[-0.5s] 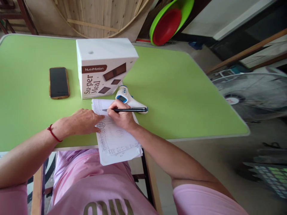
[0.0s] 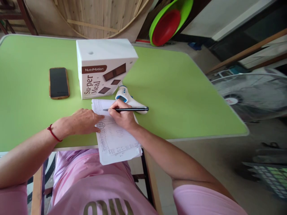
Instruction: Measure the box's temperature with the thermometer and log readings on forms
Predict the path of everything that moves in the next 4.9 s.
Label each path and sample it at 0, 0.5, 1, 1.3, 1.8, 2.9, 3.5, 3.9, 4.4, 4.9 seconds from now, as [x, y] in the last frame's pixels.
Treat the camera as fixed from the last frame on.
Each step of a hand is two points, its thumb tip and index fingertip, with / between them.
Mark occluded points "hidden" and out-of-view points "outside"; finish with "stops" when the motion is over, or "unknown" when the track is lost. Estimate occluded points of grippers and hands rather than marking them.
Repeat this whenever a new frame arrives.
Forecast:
white Super Meal box: [104, 69] [104, 69] [104, 69] [104, 69] [104, 69] [103, 70] [100, 62] [110, 76] stops
white and blue infrared thermometer: [129, 100] [129, 100] [129, 100] [129, 100] [129, 100] [129, 100] [145, 88] [121, 111] stops
black pen: [126, 109] [126, 110] [125, 110] [125, 110] [125, 110] [101, 122] stops
left hand: [97, 130]/[100, 120] [97, 129]/[100, 120] [97, 129]/[100, 121] [97, 130]/[99, 121] [97, 129]/[99, 120] [93, 96]/[84, 74] [95, 86]/[87, 81] [101, 96]/[89, 90] [99, 98]/[90, 88] [100, 98]/[93, 89]
right hand: [110, 109]/[113, 112] [109, 110]/[113, 112] [109, 109]/[112, 112] [109, 109]/[112, 112] [109, 108]/[112, 112] [116, 106]/[112, 101] [129, 99]/[131, 93] [113, 114]/[110, 110] [107, 114]/[107, 117] [108, 114]/[107, 115]

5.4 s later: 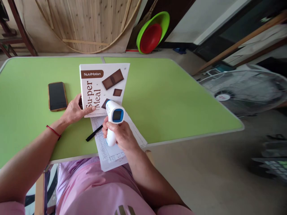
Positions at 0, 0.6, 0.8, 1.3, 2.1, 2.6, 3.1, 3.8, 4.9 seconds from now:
white Super Meal box: [103, 89] [97, 83] [96, 80] [96, 79] [99, 77] stops
white and blue infrared thermometer: [114, 119] [125, 121] [129, 120] [126, 102] [122, 104] stops
black pen: [97, 131] [97, 131] [97, 131] [97, 131] [97, 131] [119, 92] [121, 115] stops
left hand: [97, 108]/[90, 99] [93, 104]/[82, 94] [88, 103]/[78, 91] [82, 103]/[75, 88] [78, 100]/[75, 94] [115, 151]/[113, 145] [111, 157]/[112, 146] stops
right hand: [104, 122]/[105, 127] [112, 125]/[114, 125] [117, 125]/[119, 126] [124, 110]/[126, 104] [111, 116]/[107, 114] [114, 111]/[115, 110] [106, 119]/[108, 120] stops

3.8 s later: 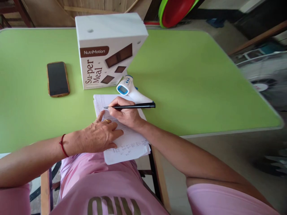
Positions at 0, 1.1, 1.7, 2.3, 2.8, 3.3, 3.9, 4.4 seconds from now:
black pen: [130, 106] [130, 106] [132, 105] [134, 104] [137, 103] [135, 103] stops

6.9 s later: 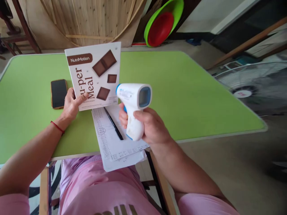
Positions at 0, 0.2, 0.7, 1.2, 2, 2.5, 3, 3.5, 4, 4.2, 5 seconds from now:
white Super Meal box: [95, 76] [102, 84] [103, 85] [103, 85] [103, 84] [90, 74] [94, 74] [101, 75] stops
white and blue infrared thermometer: [134, 106] [125, 117] [119, 117] [117, 117] [116, 118] [146, 112] [135, 98] [125, 101] [128, 106] stops
black pen: [113, 123] [113, 123] [113, 123] [113, 123] [113, 123] [113, 123] [113, 123] [113, 123] [115, 125] [119, 115] [125, 117]
left hand: [88, 94]/[83, 90] [95, 100]/[91, 95] [95, 102]/[92, 96] [95, 103]/[90, 95] [95, 102]/[91, 95] [90, 97]/[80, 85] [88, 96]/[73, 83] [117, 149]/[112, 140] [118, 155]/[112, 148] [117, 157]/[116, 148] [118, 157]/[115, 149]
right hand: [128, 113]/[119, 110] [116, 125]/[111, 120] [109, 124]/[109, 123] [107, 123]/[108, 126] [108, 125]/[108, 127] [129, 120]/[131, 120] [127, 107]/[132, 104] [121, 110]/[127, 106] [111, 116]/[106, 115] [121, 109]/[117, 104] [108, 119]/[111, 120]

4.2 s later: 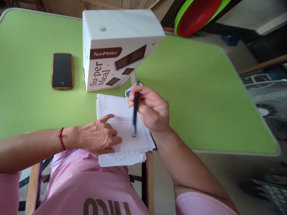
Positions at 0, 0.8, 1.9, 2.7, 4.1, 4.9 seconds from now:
right hand: [133, 101]/[129, 95] [113, 110]/[115, 112] [114, 109]/[115, 113] stops

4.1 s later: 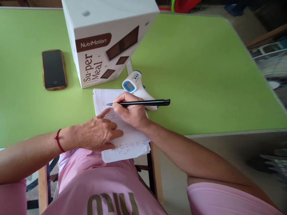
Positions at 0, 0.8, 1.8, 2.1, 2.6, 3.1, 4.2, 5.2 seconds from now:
white Super Meal box: [107, 42] [107, 42] [102, 43] [101, 45] [108, 53] [105, 55] [105, 53] [94, 41]
white and blue infrared thermometer: [138, 90] [138, 90] [130, 84] [132, 85] [154, 87] [117, 101] [115, 101] [148, 97]
black pen: [139, 103] [138, 104] [117, 111] stops
left hand: [112, 147]/[115, 137] [113, 147]/[114, 137] [94, 84]/[73, 51] [93, 81]/[76, 57] [94, 78]/[85, 69] [96, 79]/[89, 73] [97, 79]/[90, 70] [90, 75]/[75, 57]
right hand: [114, 103]/[116, 107] [113, 103]/[116, 107] [125, 90]/[120, 82] [128, 95]/[135, 94] [138, 103]/[129, 91] [105, 107]/[108, 111] [104, 104]/[106, 110] [132, 103]/[132, 105]

